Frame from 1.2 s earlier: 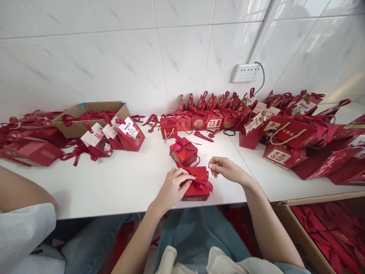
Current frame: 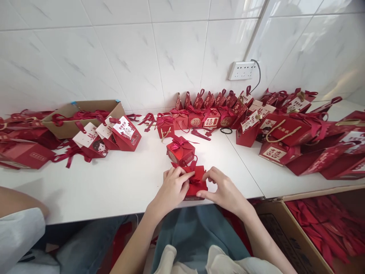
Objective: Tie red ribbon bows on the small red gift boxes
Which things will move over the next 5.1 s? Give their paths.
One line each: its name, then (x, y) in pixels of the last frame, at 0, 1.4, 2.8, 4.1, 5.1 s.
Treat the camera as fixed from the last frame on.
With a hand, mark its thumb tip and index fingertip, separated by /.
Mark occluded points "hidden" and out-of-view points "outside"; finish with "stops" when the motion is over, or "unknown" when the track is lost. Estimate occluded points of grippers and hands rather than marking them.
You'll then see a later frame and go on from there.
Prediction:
left hand: (186, 180)/(197, 173) (181, 180)/(176, 188) (186, 187)/(201, 181) (187, 185)/(196, 171) (187, 174)/(186, 175)
right hand: (198, 189)/(205, 184) (205, 172)/(213, 186) (185, 163)/(189, 169) (212, 177)/(213, 165) (227, 177)/(227, 186)

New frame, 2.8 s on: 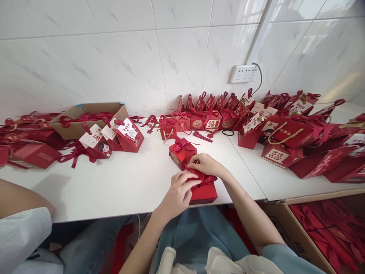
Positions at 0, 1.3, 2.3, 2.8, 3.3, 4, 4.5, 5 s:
small red gift box with ribbon: (202, 187) (201, 187) (202, 183) (203, 183) (203, 184) (206, 182) (222, 181) (331, 201)
left hand: (188, 187)/(203, 181) (189, 186)/(198, 172) (190, 175)/(189, 176) (191, 175)/(185, 184) (190, 174)/(185, 184) (197, 182)/(198, 182) (215, 195)/(220, 195) (238, 190)/(239, 191)
right hand: (187, 164)/(190, 169) (213, 177)/(215, 166) (229, 178)/(229, 187) (216, 174)/(221, 187) (216, 173)/(215, 184) (210, 197)/(219, 164) (225, 195)/(243, 168) (323, 217)/outside

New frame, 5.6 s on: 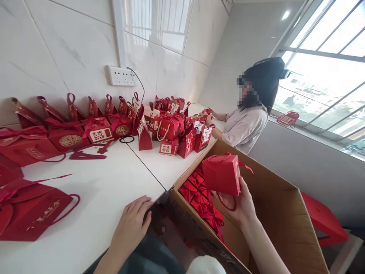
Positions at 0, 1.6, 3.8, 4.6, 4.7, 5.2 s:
small red gift box with ribbon: (30, 209) (30, 209) (30, 209) (67, 261) (66, 262) (60, 271)

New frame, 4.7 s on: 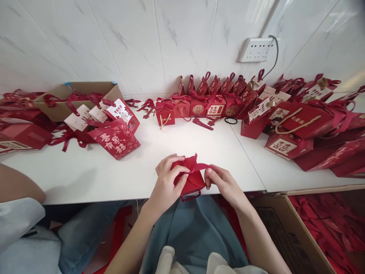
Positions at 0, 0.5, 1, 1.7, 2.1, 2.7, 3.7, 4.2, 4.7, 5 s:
small red gift box with ribbon: (190, 176) (188, 178) (186, 175) (187, 180) (186, 179) (183, 173) (185, 173) (183, 174) (185, 176) (184, 177)
left hand: (183, 173)/(188, 173) (181, 185)/(186, 188) (183, 190)/(185, 184) (181, 107)/(177, 117) (145, 109)/(147, 121) (173, 166)/(172, 161) (171, 172)/(166, 180) (168, 168)/(161, 176) (169, 172)/(161, 180) (170, 172)/(163, 181)
right hand: (205, 169)/(206, 182) (206, 172)/(210, 187) (202, 174)/(206, 187) (210, 108)/(195, 118) (260, 132)/(247, 160) (195, 169)/(199, 176) (205, 161)/(205, 170) (200, 167)/(206, 175) (206, 168)/(215, 176) (207, 174)/(210, 182)

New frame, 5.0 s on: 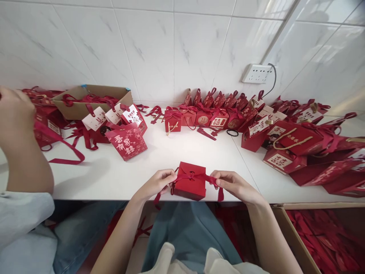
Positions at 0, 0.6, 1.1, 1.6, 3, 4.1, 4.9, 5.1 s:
left hand: (179, 175)/(172, 184) (185, 174)/(184, 172) (178, 174)/(180, 181) (192, 161)/(192, 163) (193, 168)/(194, 179) (183, 180)/(183, 183) (188, 187)/(189, 189) (188, 186)/(189, 188)
right hand: (214, 179)/(216, 187) (197, 171)/(191, 171) (194, 171)/(192, 168) (194, 174)/(194, 173) (199, 172)/(199, 171) (208, 184)/(206, 185) (199, 175)/(204, 189) (200, 174)/(204, 186)

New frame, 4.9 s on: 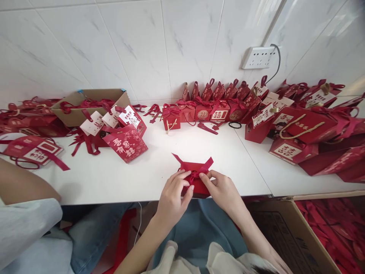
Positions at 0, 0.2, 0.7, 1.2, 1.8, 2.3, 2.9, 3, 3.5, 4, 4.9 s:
small red gift box with ribbon: (194, 179) (195, 179) (196, 179) (194, 180) (194, 181) (195, 178) (185, 169) (185, 169) (188, 173) stops
left hand: (189, 186)/(190, 188) (189, 185)/(190, 187) (185, 177)/(185, 180) (182, 173)/(182, 178) (179, 172)/(180, 180) (177, 170)/(179, 177) (168, 162)/(157, 152) (162, 160)/(156, 153) (179, 168)/(180, 160) (184, 165)/(185, 166) (185, 165)/(187, 166)
right hand: (199, 174)/(206, 187) (201, 172)/(206, 184) (202, 177)/(208, 188) (203, 178)/(207, 187) (208, 178)/(211, 185) (214, 176)/(215, 186) (217, 170)/(209, 180) (220, 167)/(214, 182) (200, 174)/(206, 186) (200, 183)/(205, 196) (202, 188)/(202, 203)

